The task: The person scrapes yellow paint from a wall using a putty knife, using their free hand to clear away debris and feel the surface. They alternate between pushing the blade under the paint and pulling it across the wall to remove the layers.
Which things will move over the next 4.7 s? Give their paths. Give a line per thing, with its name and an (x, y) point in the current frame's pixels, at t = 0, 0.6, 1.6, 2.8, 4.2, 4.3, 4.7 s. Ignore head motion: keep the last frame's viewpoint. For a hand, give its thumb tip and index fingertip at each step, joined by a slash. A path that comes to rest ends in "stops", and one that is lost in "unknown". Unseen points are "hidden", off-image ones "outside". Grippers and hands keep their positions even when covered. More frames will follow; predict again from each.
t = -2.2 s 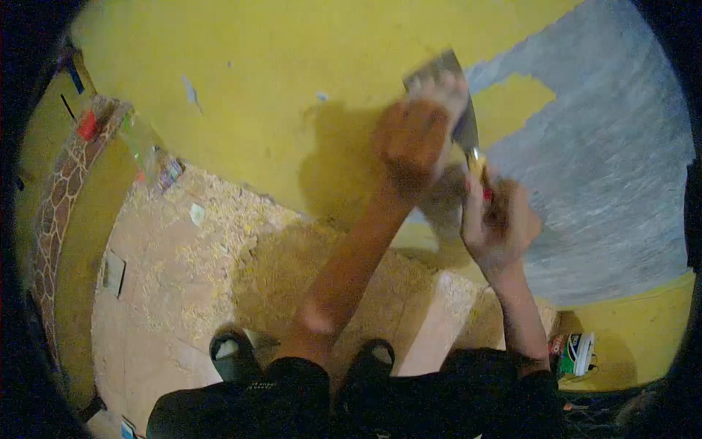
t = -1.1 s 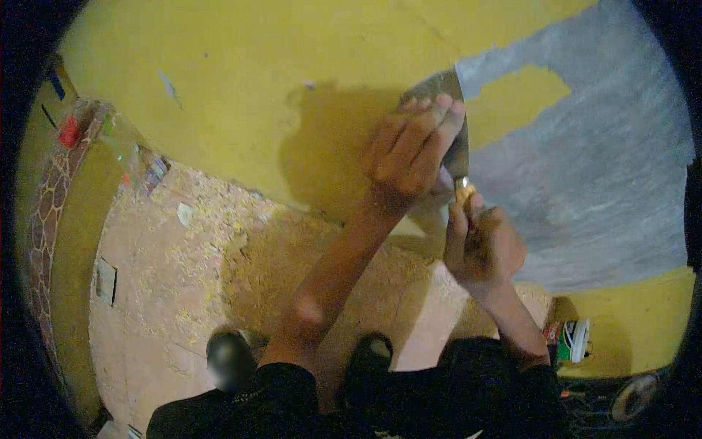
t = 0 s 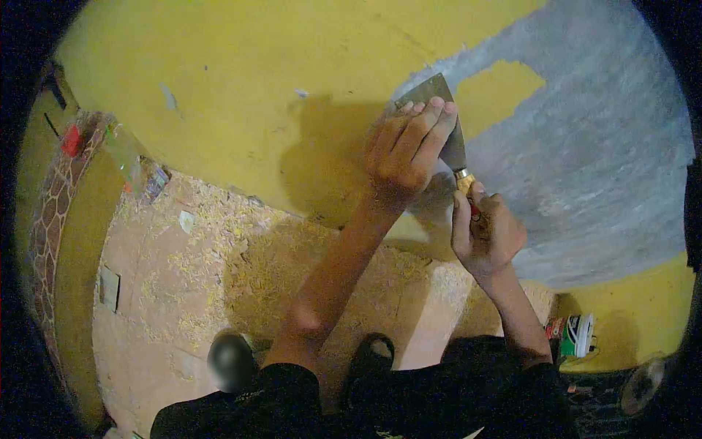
putty knife with wooden handle: (455, 154) (463, 141) (466, 137) (458, 155) (486, 137) stops
left hand: (436, 126)/(448, 109) (445, 116)/(456, 91) (446, 116)/(453, 91) (429, 132)/(443, 111) (464, 109)/(477, 87) (467, 111)/(480, 88) (464, 109)/(485, 86)
right hand: (458, 186)/(473, 192) (467, 177)/(480, 180) (475, 176)/(492, 177) (467, 195)/(480, 193) (486, 183)/(502, 189) (480, 184)/(496, 191) (485, 172)/(499, 175)

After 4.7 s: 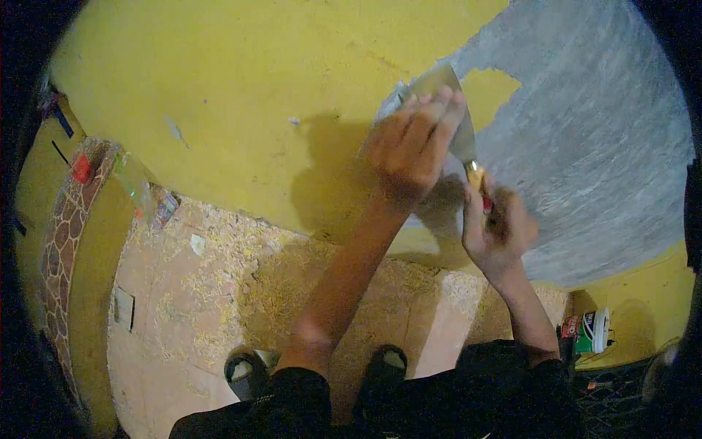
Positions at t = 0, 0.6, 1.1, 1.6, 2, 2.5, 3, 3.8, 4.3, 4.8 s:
putty knife with wooden handle: (464, 146) (453, 151) (447, 154) (436, 154) (435, 154) (437, 164) (422, 169) (461, 163) (471, 158) (473, 150)
left hand: (442, 122)/(458, 97) (429, 129)/(444, 100) (424, 131)/(434, 106) (411, 138)/(422, 115) (425, 123)/(431, 111) (413, 132)/(424, 113) (401, 135)/(404, 120) (429, 141)/(441, 111) (445, 132)/(461, 109) (450, 120)/(468, 99)
right hand: (468, 180)/(482, 182) (460, 207)/(474, 207) (457, 204)/(469, 205) (444, 207)/(459, 199) (440, 198)/(451, 194) (441, 199)/(456, 195) (428, 207)/(437, 188) (468, 203)/(478, 199) (474, 191)/(487, 194) (472, 188)/(485, 185)

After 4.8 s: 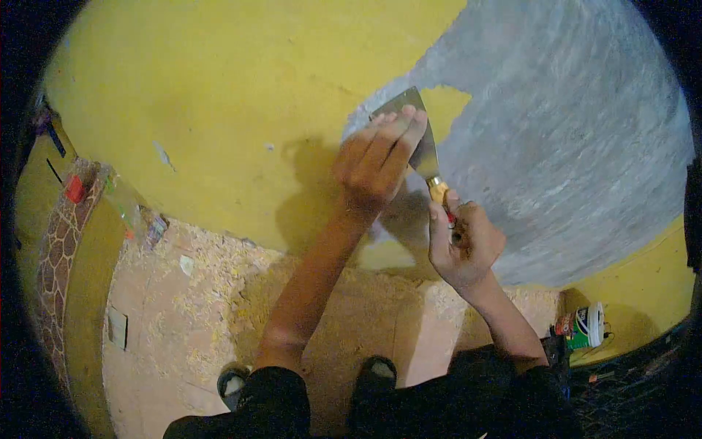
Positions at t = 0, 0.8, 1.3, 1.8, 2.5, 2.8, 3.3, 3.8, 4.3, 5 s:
putty knife with wooden handle: (427, 162) (447, 150) (441, 160) (357, 211) (241, 230) (251, 232) (344, 229) (380, 196) (363, 192) (381, 204)
left hand: (405, 136)/(419, 116) (420, 124)/(435, 102) (409, 139)/(426, 114) (330, 242)/(303, 215) (220, 222)/(230, 213) (229, 224)/(239, 218) (335, 218)/(343, 214) (365, 184)/(376, 185) (347, 179)/(360, 179) (366, 190)/(380, 194)
right hand: (429, 197)/(441, 193) (455, 188)/(468, 189) (453, 201)/(467, 194) (379, 250)/(390, 233) (360, 213)/(363, 170) (346, 189)/(340, 150) (355, 246)/(361, 247) (394, 222)/(396, 215) (377, 210)/(380, 196) (393, 224)/(396, 213)

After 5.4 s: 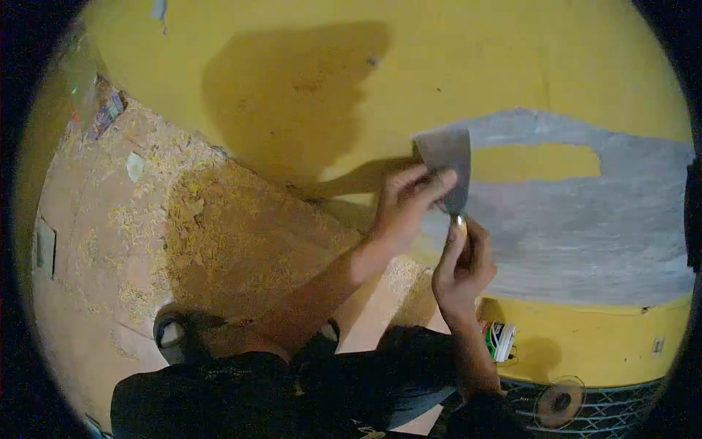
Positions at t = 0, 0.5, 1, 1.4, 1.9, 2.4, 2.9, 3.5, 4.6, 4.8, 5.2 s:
putty knife with wooden handle: (454, 198) (452, 196) (441, 181) (451, 209) (449, 198) (446, 198) (445, 190) (445, 194) (442, 195) (443, 195) (440, 183)
left hand: (449, 175)/(452, 183) (445, 168)/(452, 178) (439, 157)/(442, 165) (447, 186)/(450, 190) (444, 169)/(445, 182) (439, 171)/(441, 179) (440, 162)/(444, 175) (443, 168)/(448, 173) (439, 167)/(445, 173) (438, 168)/(444, 172) (436, 165)/(439, 169)
right hand: (456, 228)/(460, 215) (453, 226)/(460, 213) (442, 210)/(451, 200) (451, 238)/(455, 228) (449, 226)/(454, 217) (446, 225)/(453, 215) (447, 221)/(454, 210) (443, 223)/(456, 210) (438, 224)/(447, 212) (435, 225)/(450, 213) (435, 217)/(451, 200)

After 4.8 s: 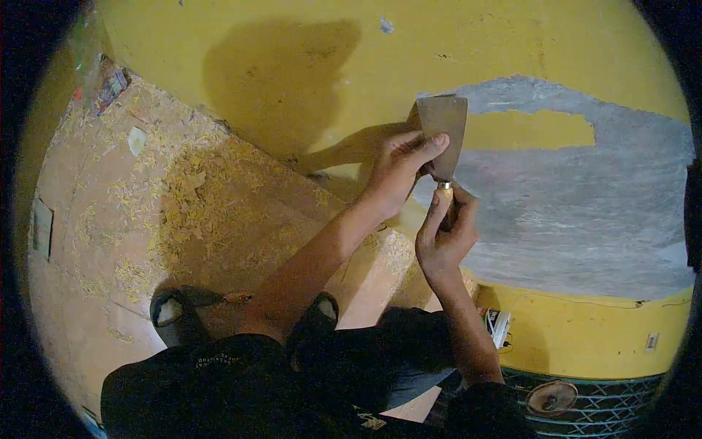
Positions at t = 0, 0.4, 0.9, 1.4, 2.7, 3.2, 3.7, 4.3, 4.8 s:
putty knife with wooden handle: (444, 165) (442, 154) (446, 168) (459, 167) (454, 157) (456, 155) (485, 156) (492, 158) (495, 146)
left hand: (440, 138)/(445, 144) (438, 136)/(440, 142) (443, 141)/(446, 154) (456, 141)/(458, 154) (450, 126)/(455, 129) (449, 122)/(450, 131) (480, 123)/(481, 132) (490, 122)/(491, 133) (489, 108)/(491, 116)
right hand: (437, 194)/(451, 183) (438, 184)/(452, 169) (440, 195)/(453, 183) (457, 196)/(461, 191) (456, 186)/(463, 182) (458, 183)/(462, 181) (487, 188)/(487, 187) (496, 194)/(498, 193) (510, 188)/(509, 186)

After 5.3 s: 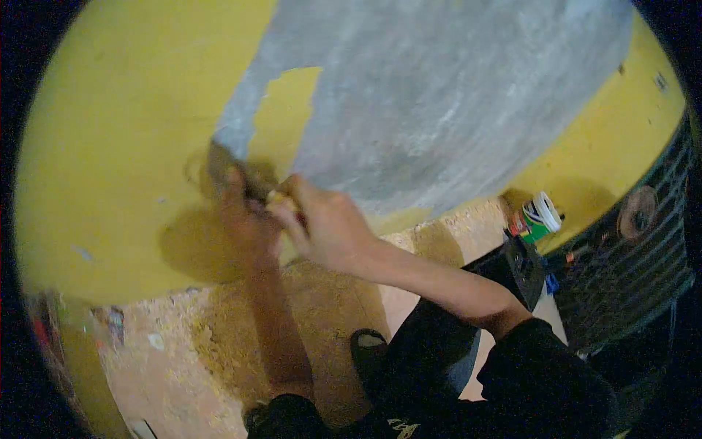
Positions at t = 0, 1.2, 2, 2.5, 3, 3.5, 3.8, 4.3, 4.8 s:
putty knife with wooden handle: (259, 190) (270, 225) (266, 219) (259, 197) (359, 177) (333, 163) (333, 139) (363, 108) (350, 119)
left hand: (253, 189)/(250, 175) (213, 238)/(201, 234) (204, 243)/(204, 228) (195, 227)/(186, 229) (130, 131)/(113, 101) unknown
right hand: (284, 217)/(282, 192) (305, 250)/(287, 242) (301, 232)/(299, 216) (370, 138)/(324, 142) (472, 176)/(447, 191) (423, 210)/(407, 219) (436, 239)/(401, 226) (432, 169)/(404, 185) (426, 176)/(387, 197)

